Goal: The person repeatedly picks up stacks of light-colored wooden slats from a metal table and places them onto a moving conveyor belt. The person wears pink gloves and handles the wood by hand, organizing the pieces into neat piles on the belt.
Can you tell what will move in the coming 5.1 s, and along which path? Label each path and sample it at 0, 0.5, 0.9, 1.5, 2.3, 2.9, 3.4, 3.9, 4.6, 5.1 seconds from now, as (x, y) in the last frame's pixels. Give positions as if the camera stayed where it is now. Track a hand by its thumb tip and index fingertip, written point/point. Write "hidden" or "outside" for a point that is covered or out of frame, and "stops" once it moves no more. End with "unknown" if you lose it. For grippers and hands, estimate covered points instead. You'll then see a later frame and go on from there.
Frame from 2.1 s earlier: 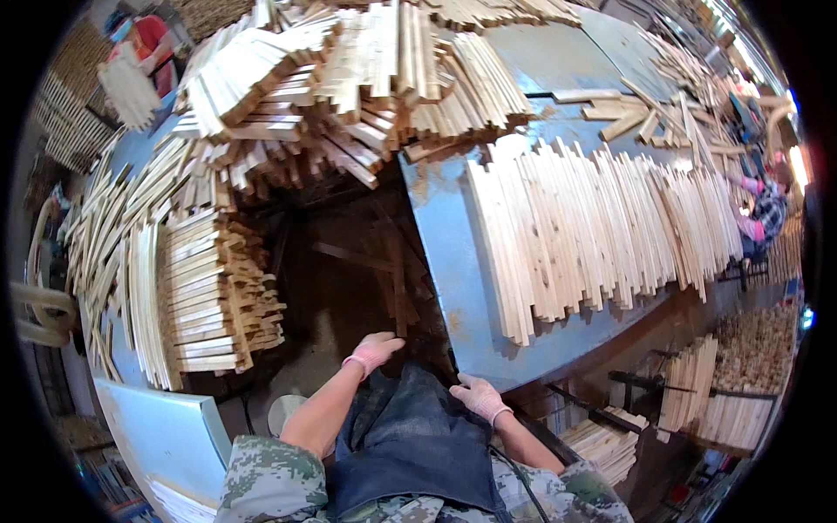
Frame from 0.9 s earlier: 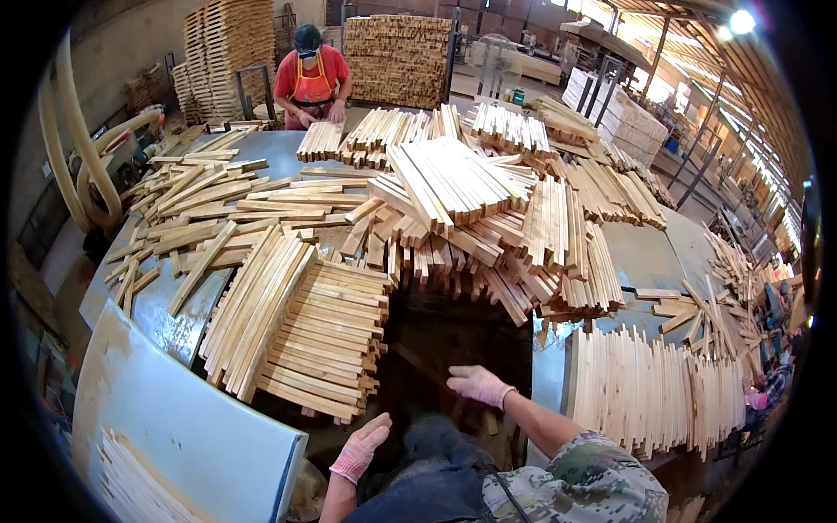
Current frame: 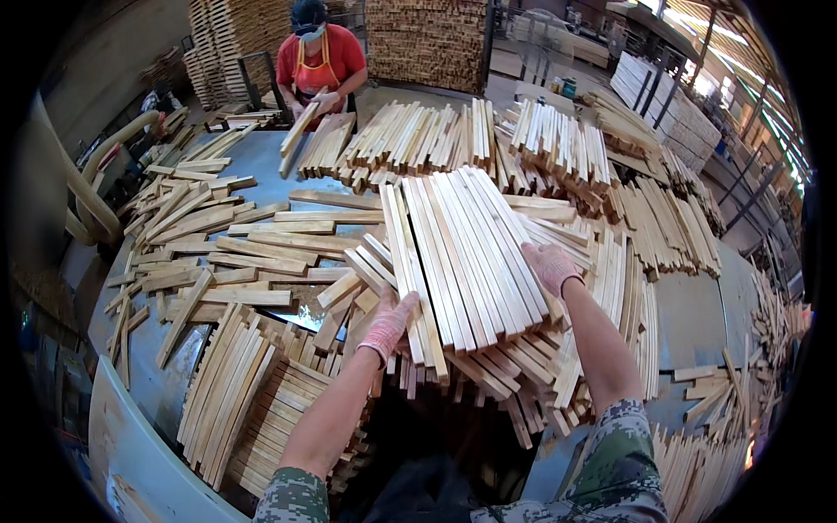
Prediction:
bundle of pale wooden slats: (468, 259) (450, 274) (430, 287) (203, 477) outside stops
left hand: (414, 296)/(383, 285) (415, 316)/(393, 281) (407, 353)/(370, 310) outside/(204, 502) outside unknown
right hand: (519, 249)/(537, 255) (501, 278)/(527, 284) (504, 306)/(516, 302) (264, 464)/(268, 443) (205, 516)/(214, 493) (189, 511)/(199, 494) (158, 464)/(172, 450) (156, 456)/(166, 439) (156, 459)/(164, 443) (161, 443)/(172, 429)

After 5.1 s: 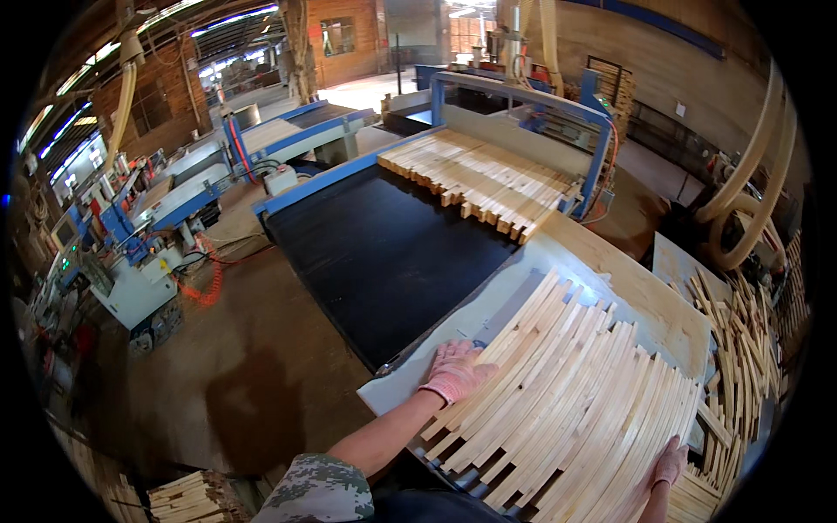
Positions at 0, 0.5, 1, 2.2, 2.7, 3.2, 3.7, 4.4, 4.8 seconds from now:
bundle of pale wooden slats: (617, 445) (618, 445) (620, 447) (619, 449) (616, 444) (605, 445) (587, 419) (504, 367) (446, 257)
batch of staggered wooden slats: (521, 386) (522, 383) (524, 382) (524, 382) (514, 385) (516, 388) (501, 358) (429, 299) (418, 202)
left hand: (492, 367)/(476, 347) (492, 366)/(475, 342) (486, 368)/(470, 341) (493, 374)/(474, 344) (492, 374)/(474, 338) (506, 378)/(487, 339) (470, 338)/(443, 302) (396, 276)/(383, 256) (476, 282)/(493, 272)
right hand: (678, 438)/(680, 448) (678, 438)/(680, 449) (676, 438)/(678, 451) (678, 439)/(681, 451) (676, 454)/(667, 471) (665, 459)/(655, 479) (616, 436)/(613, 450) (530, 387)/(537, 397) (425, 363)/(434, 355)

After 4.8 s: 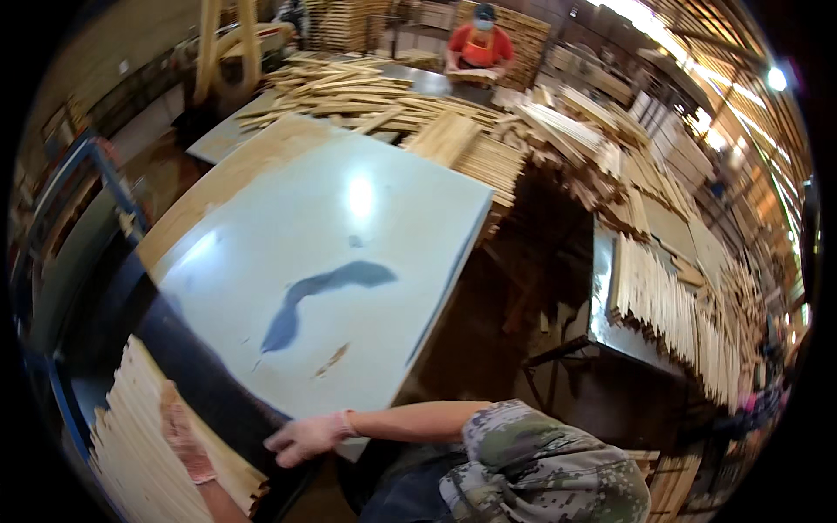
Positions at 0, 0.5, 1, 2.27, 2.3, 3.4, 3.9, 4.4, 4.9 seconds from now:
bundle of knotty wooden slats: (643, 288) (643, 288) (643, 288) (643, 288) (641, 288) (622, 282) (618, 286) (607, 256) (489, 283)
left hand: (187, 409)/(174, 388) (453, 380)/(450, 372) (415, 393)/(402, 392) (548, 296)/(534, 295) (555, 295)/(542, 291) (597, 271)/(579, 266) (593, 291)/(581, 295) (589, 268)/(572, 263) (473, 336)/(452, 322)
right hand: (290, 460)/(278, 448) (522, 408)/(522, 412) (527, 430)/(521, 445) (648, 348)/(656, 359) (649, 347)/(655, 358) (640, 320)/(637, 325) (629, 336)/(622, 340) (637, 286)/(626, 287) (552, 255)/(544, 253)

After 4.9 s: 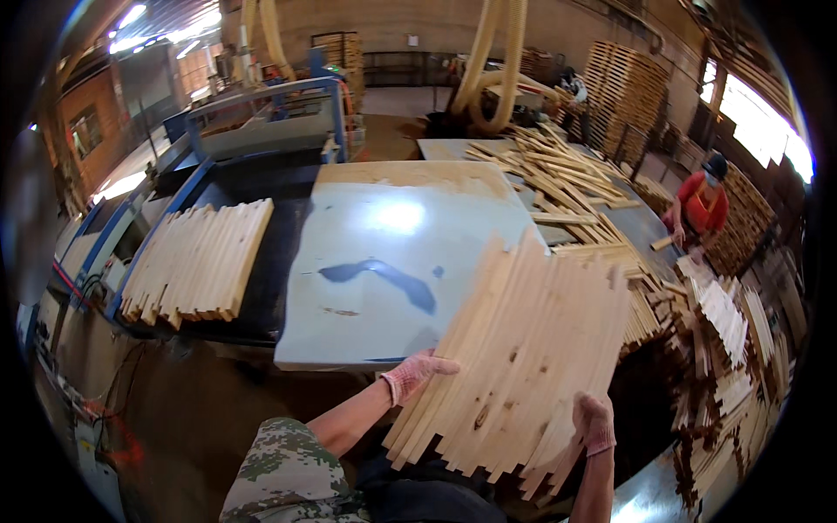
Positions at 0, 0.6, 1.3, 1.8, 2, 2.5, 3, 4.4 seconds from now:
bundle of pale wooden slats: (229, 259) (229, 259) (229, 259) (229, 259) (229, 259) (229, 259) (207, 268) (278, 182)
batch of staggered wooden slats: (166, 265) (166, 265) (166, 265) (166, 265) (166, 265) (166, 265) (159, 269) (215, 189)
bundle of knotty wooden slats: (517, 366) (380, 295) (318, 254) (335, 260) (360, 262) (342, 249) stops
left hand: (459, 368)/(464, 358) (329, 284)/(311, 288) (295, 275)/(276, 273) (313, 272)/(293, 275) (337, 284)/(323, 283) (232, 309)/(244, 312) (128, 294)/(115, 289) (180, 347)/(192, 354)
right hand: (585, 398)/(582, 393) (437, 291)/(440, 289) (349, 246)/(357, 251) (365, 267)/(384, 254) (394, 271)/(412, 257) (342, 266)/(360, 250) (292, 277)/(303, 276) (343, 283)/(354, 257)

